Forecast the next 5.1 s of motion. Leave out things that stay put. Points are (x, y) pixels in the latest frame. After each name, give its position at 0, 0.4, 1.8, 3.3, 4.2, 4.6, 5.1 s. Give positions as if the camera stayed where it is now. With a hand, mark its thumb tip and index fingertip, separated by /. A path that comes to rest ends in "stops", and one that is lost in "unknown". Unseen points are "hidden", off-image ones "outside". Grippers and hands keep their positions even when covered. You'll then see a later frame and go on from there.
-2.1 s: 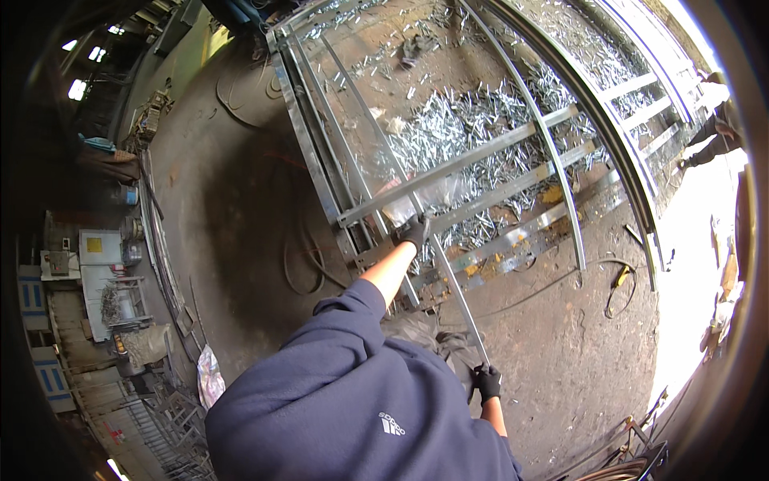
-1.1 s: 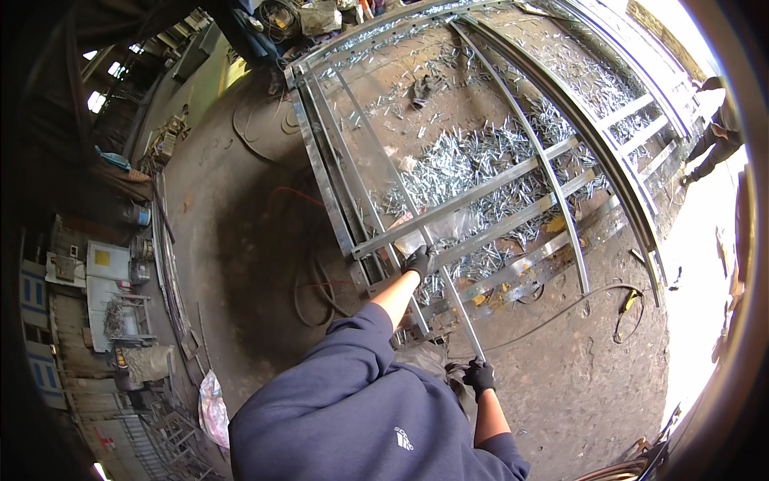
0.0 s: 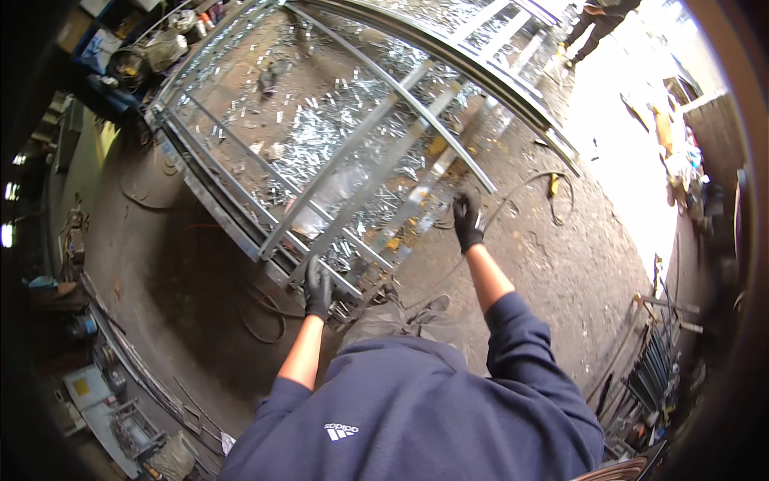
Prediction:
long galvanized steel tube: (394, 84) (383, 91) (456, 284) (406, 235) (327, 171) (304, 154) (299, 150)
left hand: (326, 271)/(317, 257) (339, 324)/(334, 314) (413, 239)/(422, 243) (392, 258)/(395, 257) (354, 189)/(342, 185) (357, 198)/(348, 200) (357, 198)/(347, 199)
right hand: (452, 206)/(457, 197) (457, 180)/(452, 183) (545, 371)/(547, 377) (522, 328)/(525, 337) (455, 266)/(456, 254) (453, 278)/(448, 276) (449, 274)/(446, 276)

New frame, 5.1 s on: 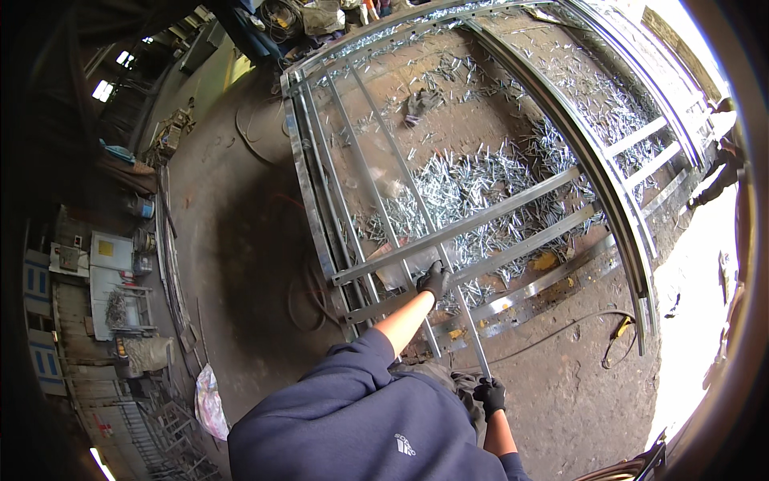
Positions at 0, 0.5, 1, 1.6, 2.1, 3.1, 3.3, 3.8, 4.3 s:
long galvanized steel tube: hidden hidden hidden (607, 188) (601, 209) (525, 378) (524, 377) (526, 387) (527, 392)
left hand: (447, 271)/(438, 265) (438, 267)/(437, 268) (440, 255)/(437, 260) (419, 308)/(413, 292) (424, 373)/(418, 362) (533, 365)/(533, 367) (518, 326)/(521, 328) (505, 310)/(510, 316) (523, 333)/(531, 330)
right hand: (484, 379)/(481, 379) (486, 376)/(481, 381) (467, 342)/(463, 345) (636, 314)/(649, 305) (597, 344)/(599, 342) (539, 464)/(534, 468) (540, 479)/outside outside outside

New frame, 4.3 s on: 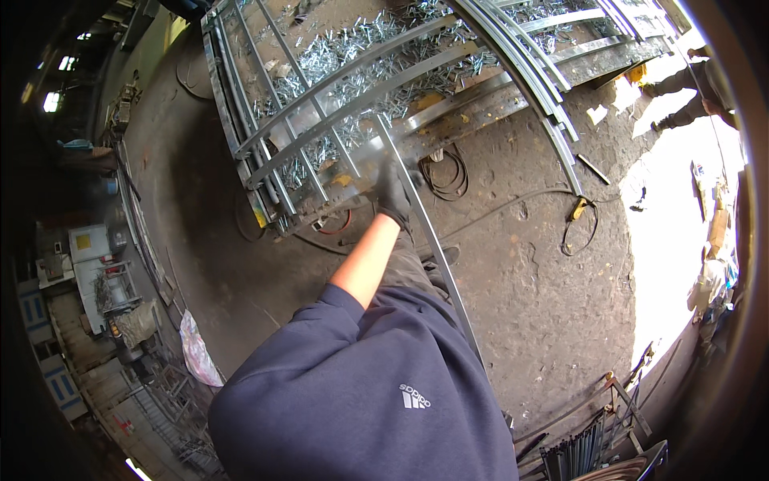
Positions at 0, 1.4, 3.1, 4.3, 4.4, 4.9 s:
long galvanized steel tube: (433, 238) (443, 253) (436, 238) (412, 189) (395, 158) (335, 61)
left hand: (393, 154)/(407, 154) (414, 191)/(411, 183) (355, 193)/(362, 195) (352, 195)/(355, 196) (348, 186)/(352, 186) (355, 111)/(345, 100)
right hand: (487, 413)/(491, 421) (496, 385)/(491, 393) (485, 345)/(483, 352) (460, 280)/(460, 288) (437, 236)/(439, 240) (426, 220)/(425, 218)

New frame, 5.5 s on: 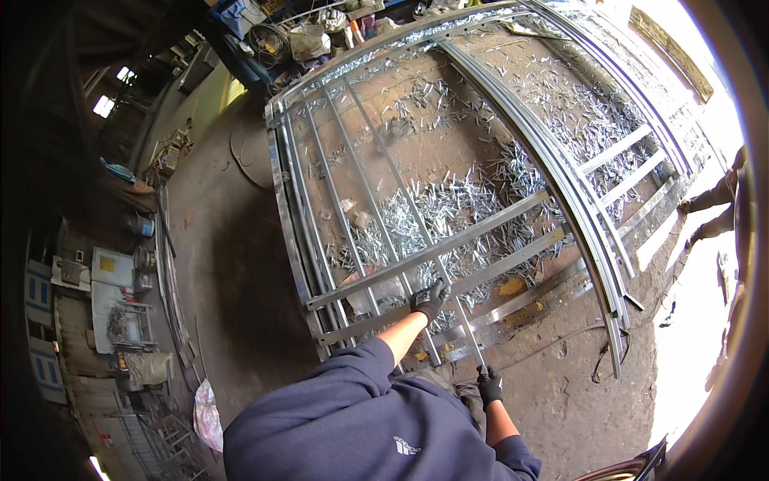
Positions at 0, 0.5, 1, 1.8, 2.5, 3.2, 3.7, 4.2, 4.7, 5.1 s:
long galvanized steel tube: hidden hidden (589, 217) (585, 202) (533, 243) (541, 391) (540, 430) (539, 425) (536, 415) (531, 404)
left hand: (450, 288)/(440, 282) (441, 300)/(437, 280) (393, 325)/(391, 311) (398, 386)/(389, 375) (509, 263)/(518, 272) (525, 351)/(528, 356) (500, 325)/(511, 335) (495, 314)/(506, 330) (508, 360)/(507, 363) (492, 371)/(487, 373)
right hand: (482, 367)/(479, 370) (468, 329)/(474, 327) (608, 319)/(613, 312) (602, 293)/(604, 286) (535, 433)/(538, 429) (534, 459)/(528, 465) outside outside (537, 464)/(532, 469) (538, 461)/(533, 463)

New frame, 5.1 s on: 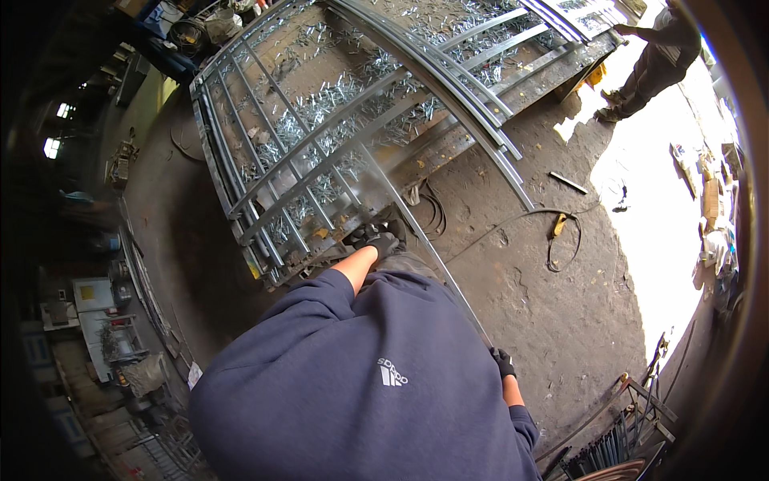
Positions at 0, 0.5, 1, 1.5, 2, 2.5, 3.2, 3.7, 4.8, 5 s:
long galvanized steel tube: (433, 253) (435, 248) (421, 225) (325, 100) (316, 92) (315, 90) (326, 78) (326, 78) hidden hidden
left hand: (399, 240)/(397, 245) (342, 251)/(342, 259) (342, 237)/(343, 239) (350, 157)/(343, 147) (361, 151)/(359, 149) (364, 158)/(361, 159) (351, 164)/(351, 155) (369, 160)/(364, 148) (421, 54)/(418, 67) (417, 58)/(421, 70)
right hand: (494, 347)/(491, 352) (486, 322)/(487, 328) (479, 306)/(480, 312) (419, 222)/(425, 214) (425, 234)/(426, 245) (424, 232)/(423, 241) (403, 175)/(407, 177) (506, 195)/(521, 189) (498, 188)/(496, 193) (498, 196)/(496, 200)

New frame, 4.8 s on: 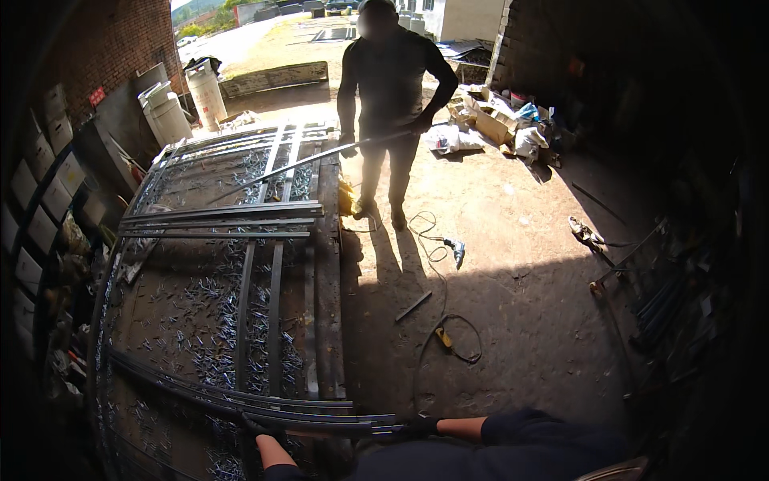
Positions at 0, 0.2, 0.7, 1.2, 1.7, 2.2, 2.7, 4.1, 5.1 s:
long galvanized steel tube: (240, 421) (243, 418) (246, 397) (245, 377) (288, 435) (375, 467) (422, 465) (405, 464) (398, 460)
left hand: (235, 406)/(243, 406) (235, 405)/(246, 401) (246, 386)/(243, 393) (253, 371)/(238, 378) (271, 427)/(282, 426) (407, 455)/(417, 450) (363, 470)/(371, 467) outside outside
right hand: (399, 429)/(399, 426) (403, 427)/(403, 425) (412, 403)/(407, 401) (398, 380)/(400, 383) (476, 413)/(475, 410) (497, 434)/(502, 431) (571, 411)/(577, 413) (528, 432)/(539, 430) (509, 438)/(520, 439)

